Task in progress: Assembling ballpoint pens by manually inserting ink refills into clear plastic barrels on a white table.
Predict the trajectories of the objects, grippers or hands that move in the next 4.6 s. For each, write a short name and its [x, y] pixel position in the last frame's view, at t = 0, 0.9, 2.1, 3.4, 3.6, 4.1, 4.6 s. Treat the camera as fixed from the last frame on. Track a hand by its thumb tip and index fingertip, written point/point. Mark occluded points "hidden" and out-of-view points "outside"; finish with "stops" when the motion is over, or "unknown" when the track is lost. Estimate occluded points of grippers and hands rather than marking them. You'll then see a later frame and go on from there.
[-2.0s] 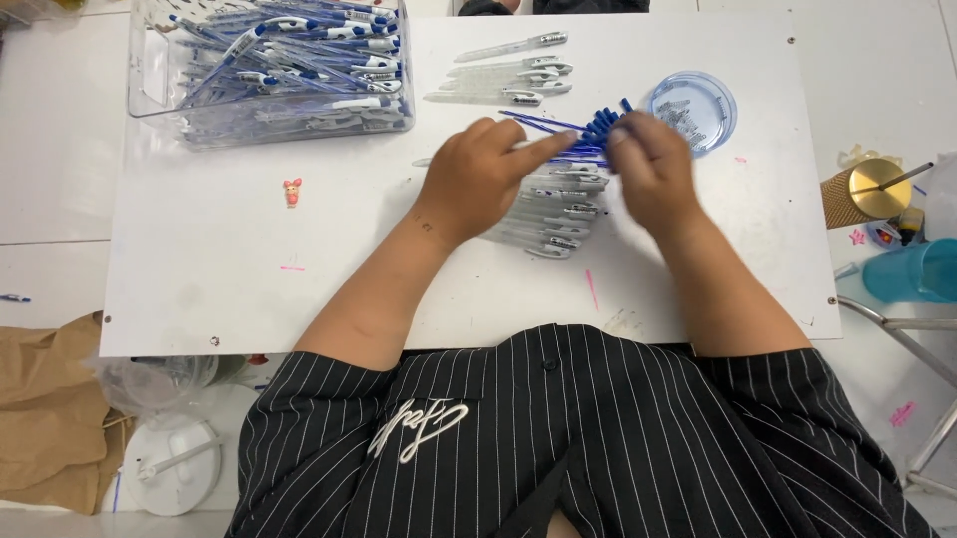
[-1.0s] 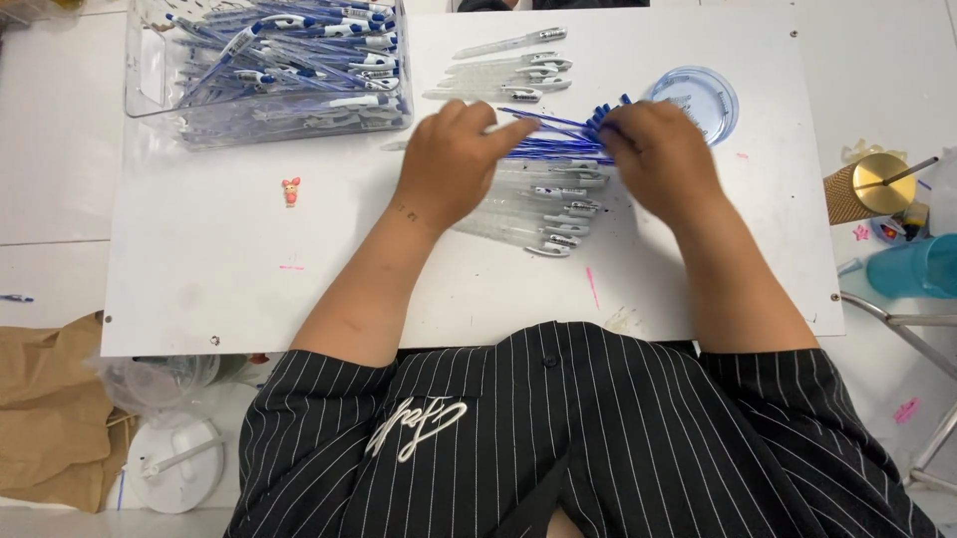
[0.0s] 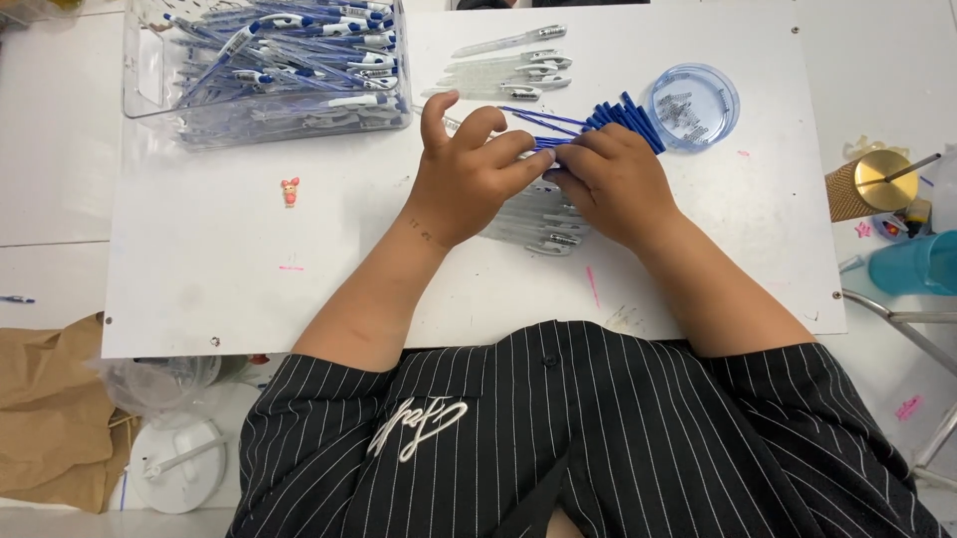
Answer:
clear pen barrel with white clip: [490, 138] [493, 161] [507, 178] hidden hidden hidden hidden
clear pen barrel with white clip: hidden hidden hidden [500, 156] [486, 148] [484, 152] [447, 135]
left hand: [518, 140]/[545, 155] [524, 162]/[533, 155] [394, 57]/[365, 85] [536, 162]/[569, 143] [504, 148]/[557, 132] [495, 159]/[551, 148] [455, 140]/[510, 116]
right hand: [553, 167]/[557, 156] [634, 113]/[632, 107] [688, 84]/[728, 48] [583, 153]/[579, 168] [644, 116]/[638, 131] [630, 144]/[635, 135] [637, 125]/[636, 118]

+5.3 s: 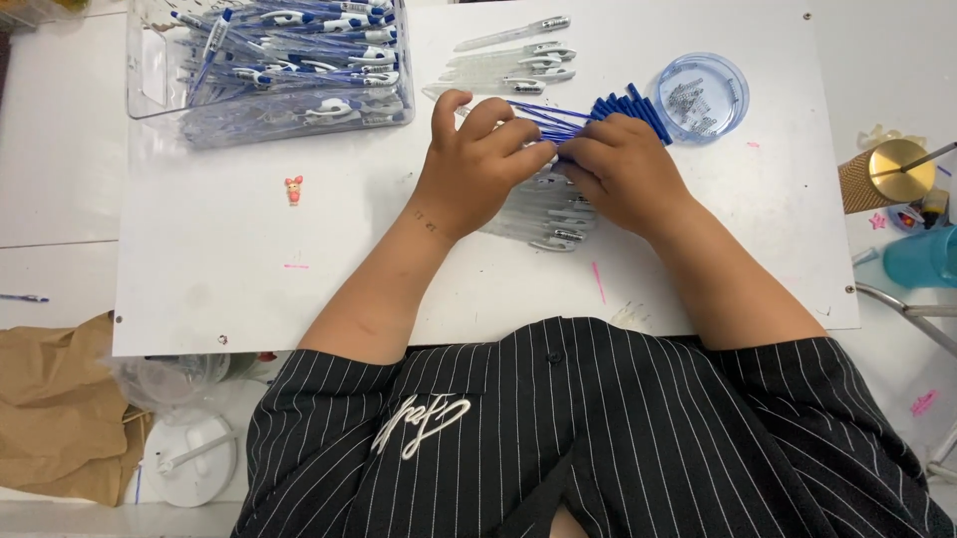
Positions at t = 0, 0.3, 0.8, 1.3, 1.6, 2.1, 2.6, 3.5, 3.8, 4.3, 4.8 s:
clear pen barrel with white clip: [490, 127] [490, 127] [496, 116] [484, 135] [518, 160] [519, 167] [519, 167] [519, 167] [519, 167] [519, 167] hidden
clear pen barrel with white clip: hidden hidden hidden hidden hidden hidden hidden hidden hidden [370, 98] [486, 147]
left hand: [505, 131]/[539, 152] [511, 132]/[544, 149] [521, 132]/[545, 156] [503, 139]/[531, 135] [530, 172]/[537, 156] [414, 57]/[392, 62] [386, 51]/[359, 77] [416, 59]/[383, 113] [423, 69]/[392, 103] [457, 76]/[418, 96] [550, 171]/[561, 144]
right hand: [563, 163]/[560, 153] [559, 170]/[559, 149] [556, 170]/[560, 162] [585, 142]/[585, 135] [693, 85]/[697, 84] [701, 86]/[718, 83] [688, 86]/[733, 47] [669, 97]/[692, 88] [667, 99]/[695, 81] [630, 107]/[648, 59] [564, 170]/[571, 164]

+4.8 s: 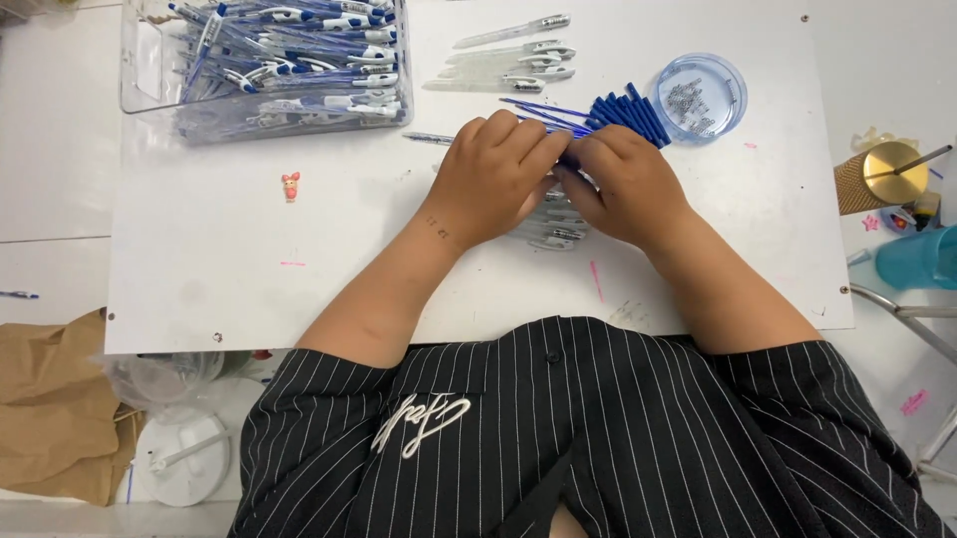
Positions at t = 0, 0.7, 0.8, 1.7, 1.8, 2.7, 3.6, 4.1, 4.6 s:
clear pen barrel with white clip: [486, 145] [502, 150] [502, 151] [466, 112] [462, 109] [484, 141] [478, 140] [474, 137] [486, 143]
blue ink refill: hidden [576, 133] [576, 135] [620, 86] [622, 83] [586, 117] [563, 127] [562, 125] hidden
left hand: [550, 169]/[562, 142] [520, 149]/[565, 116] [524, 152]/[571, 120] [482, 126]/[529, 97] [474, 123]/[524, 95] [491, 143]/[549, 118] [489, 141]/[546, 122] [484, 138]/[543, 119] [499, 147]/[556, 125]
right hand: [564, 168]/[571, 163] [600, 140]/[593, 139] [596, 143]/[591, 143] [714, 70]/[697, 94] [717, 69]/[700, 92] [660, 95]/[645, 113] [606, 120]/[599, 110] [602, 120]/[595, 107] [572, 157]/[574, 119]

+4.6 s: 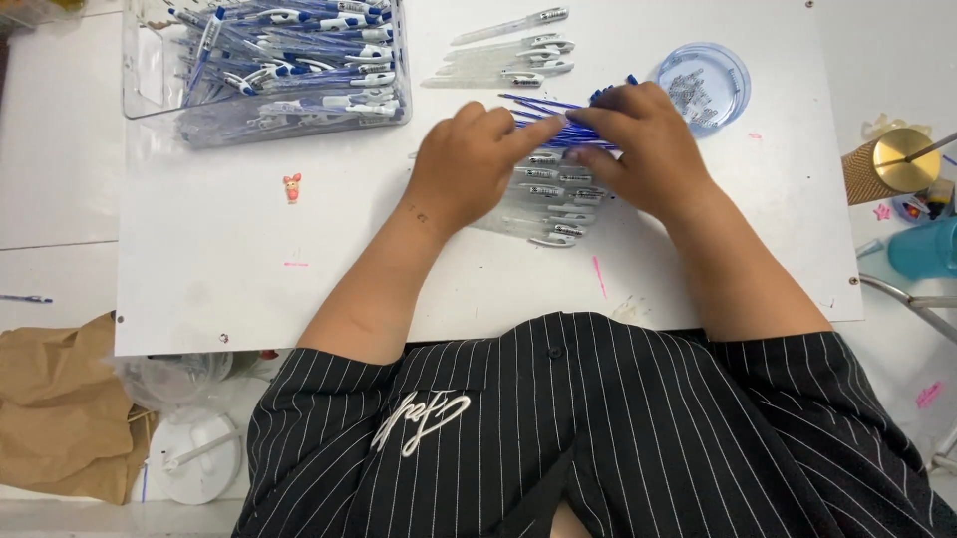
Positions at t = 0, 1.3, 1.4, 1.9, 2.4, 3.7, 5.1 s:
clear pen barrel with white clip: [486, 140] [507, 156] [508, 156] [512, 161] [512, 161] hidden hidden
clear pen barrel with white clip: hidden hidden hidden hidden hidden [493, 153] [463, 133]
left hand: [499, 144]/[556, 120] [533, 172]/[544, 160] [538, 177]/[543, 161] [384, 43]/[364, 51] [383, 44]/[369, 97] [543, 159]/[561, 137] [488, 138]/[532, 111]
right hand: [573, 152]/[575, 114] [677, 71]/[675, 68] [693, 71]/[698, 66] [718, 60]/[734, 55] [678, 72]/[696, 65] [572, 160]/[570, 161] [627, 108]/[625, 103]

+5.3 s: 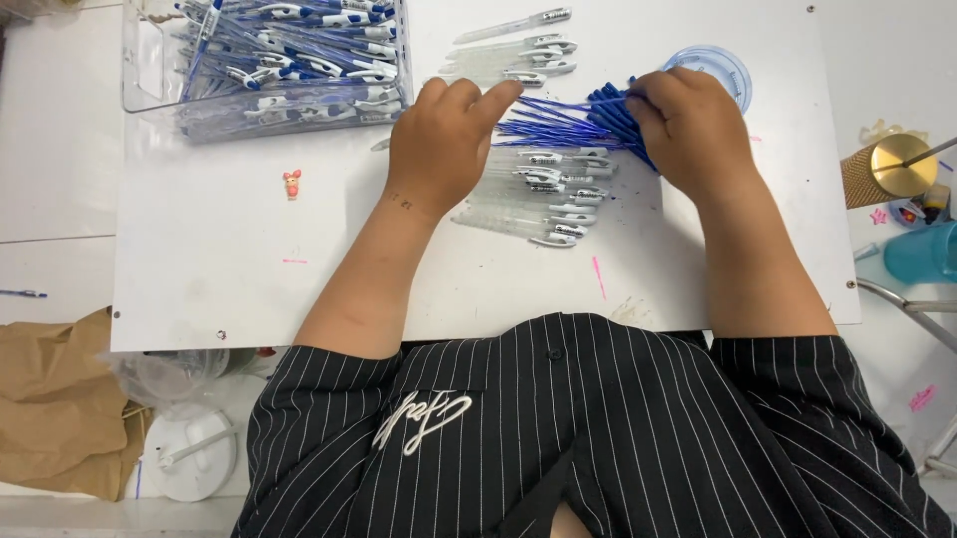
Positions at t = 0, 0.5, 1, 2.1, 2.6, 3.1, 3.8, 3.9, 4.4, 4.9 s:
clear pen barrel with white clip: [446, 123] [490, 142] [489, 140] [518, 161] [518, 161] hidden hidden hidden hidden hidden
clear pen barrel with white clip: hidden hidden hidden hidden hidden [331, 65] [496, 142] [496, 145] [492, 138] [468, 124]
blue ink refill: hidden hidden hidden hidden hidden hidden hidden hidden [581, 126] [604, 110]
left hand: [471, 120]/[513, 92] [522, 131]/[541, 160] [524, 132]/[530, 171] [486, 96]/[469, 82] [383, 40]/[366, 98] [400, 43]/[370, 57] [553, 153]/[549, 131] [553, 157]/[550, 134] [538, 139]/[570, 119] [490, 126]/[542, 109]
right hand: [633, 103]/[631, 92] [560, 165]/[551, 182] [556, 176]/[549, 166] [691, 78]/[703, 68] [682, 78]/[700, 79] [685, 59]/outside [573, 150]/[570, 138] [577, 150]/[574, 145] [593, 125]/[592, 130] [662, 98]/[656, 94]

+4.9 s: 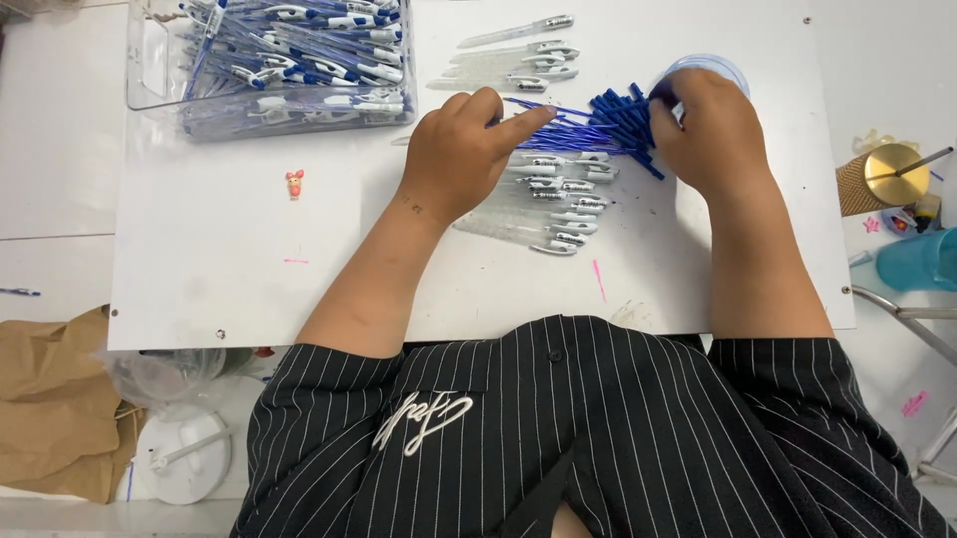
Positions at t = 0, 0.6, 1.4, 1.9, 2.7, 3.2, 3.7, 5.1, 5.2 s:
clear pen barrel with white clip: [473, 127] [473, 129] [490, 140] [507, 154] [511, 166] [511, 166] hidden hidden hidden
blue ink refill: [606, 115] [573, 118] hidden hidden hidden hidden hidden hidden hidden
left hand: [494, 129]/[546, 114] [503, 133]/[544, 118] [527, 131]/[539, 154] [536, 165]/[533, 152] [396, 48]/[375, 112] [398, 47]/[366, 90] [520, 118]/[491, 97] [482, 121]/[528, 108] [480, 126]/[526, 114]
right hand: [664, 104]/[658, 101] [614, 121]/[611, 115] [555, 172]/[566, 161] [655, 93]/[658, 93] [688, 82]/[702, 87] [680, 81]/[701, 71] [578, 137]/[580, 112] [675, 100]/[688, 123] [671, 112]/[683, 126]

